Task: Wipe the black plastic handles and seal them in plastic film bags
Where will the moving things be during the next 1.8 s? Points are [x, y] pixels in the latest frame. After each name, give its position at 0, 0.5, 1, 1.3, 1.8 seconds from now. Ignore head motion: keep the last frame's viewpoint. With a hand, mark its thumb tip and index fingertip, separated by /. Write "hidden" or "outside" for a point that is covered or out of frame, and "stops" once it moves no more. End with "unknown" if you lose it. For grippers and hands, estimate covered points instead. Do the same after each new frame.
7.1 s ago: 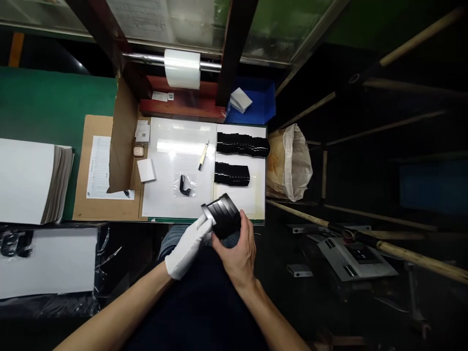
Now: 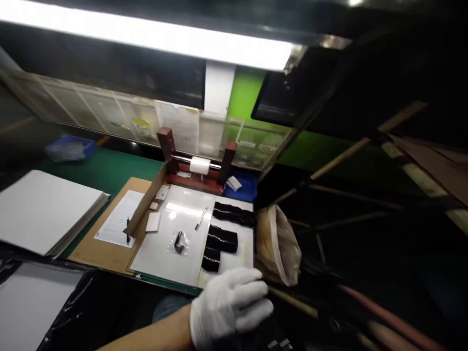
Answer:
stack of black plastic handles: hidden [164, 278] [147, 289] [165, 286] [232, 279]
left hand: [270, 315]/[273, 314] [162, 286]/[174, 276] [149, 283]/[162, 287] [166, 283]/[178, 282] [214, 269]/[211, 266]

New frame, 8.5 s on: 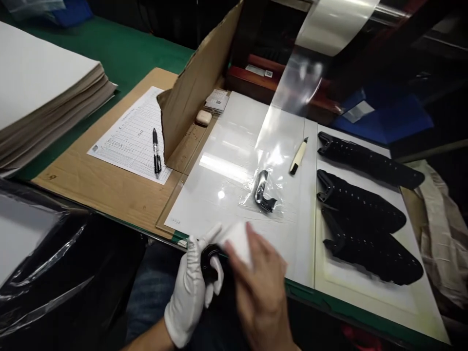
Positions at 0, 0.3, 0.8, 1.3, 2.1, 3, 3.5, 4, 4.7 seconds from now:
curved black plastic handle: [210, 257] [219, 250] [225, 251] [220, 306] [215, 276] [203, 278] hidden hidden [180, 272]
white wiping pad: [238, 242] [255, 240] [269, 239] [221, 285] [237, 247] [237, 255] [212, 284] [198, 264] [211, 235]
left hand: [202, 236]/[213, 229] [204, 236]/[219, 229] [215, 241]/[222, 234] [214, 276]/[216, 251] [223, 255]/[228, 271] [218, 269]/[224, 273] [235, 291]/[229, 278] [210, 254]/[211, 239] [194, 262]/[195, 233]
right hand: [241, 268]/[223, 243] [244, 269]/[231, 241] [261, 262]/[257, 237] [251, 307]/[228, 269] [250, 266]/[235, 245] [251, 275]/[238, 249] [225, 326]/[212, 302] [220, 282]/[199, 264] [210, 247]/[202, 219]

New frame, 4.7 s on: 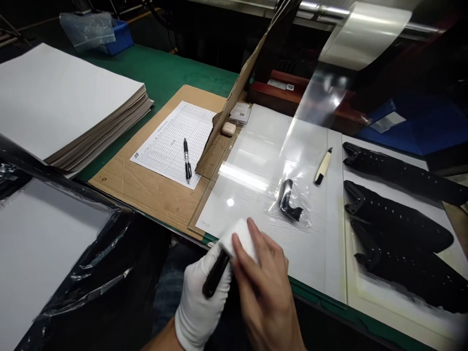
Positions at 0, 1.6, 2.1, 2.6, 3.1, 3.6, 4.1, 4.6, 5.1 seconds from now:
curved black plastic handle: [216, 272] hidden hidden [352, 305] [299, 176] [309, 176] [308, 199] [292, 205] [294, 202]
black plastic handle in clear film: [288, 201] [288, 201] [288, 201] [288, 201] [288, 201] [289, 200] [286, 225] [278, 228] [278, 227]
white wiping pad: [239, 240] [252, 169] stops
right hand: [244, 250]/[238, 224] [386, 318]/[378, 309] unknown

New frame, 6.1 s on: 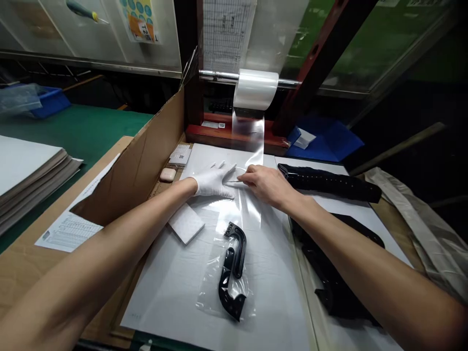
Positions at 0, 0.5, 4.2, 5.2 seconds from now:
cream utility knife: [245, 177] [271, 190] [268, 202] [268, 202]
right hand: [252, 179]/[242, 180] [260, 196]/[263, 195] outside outside

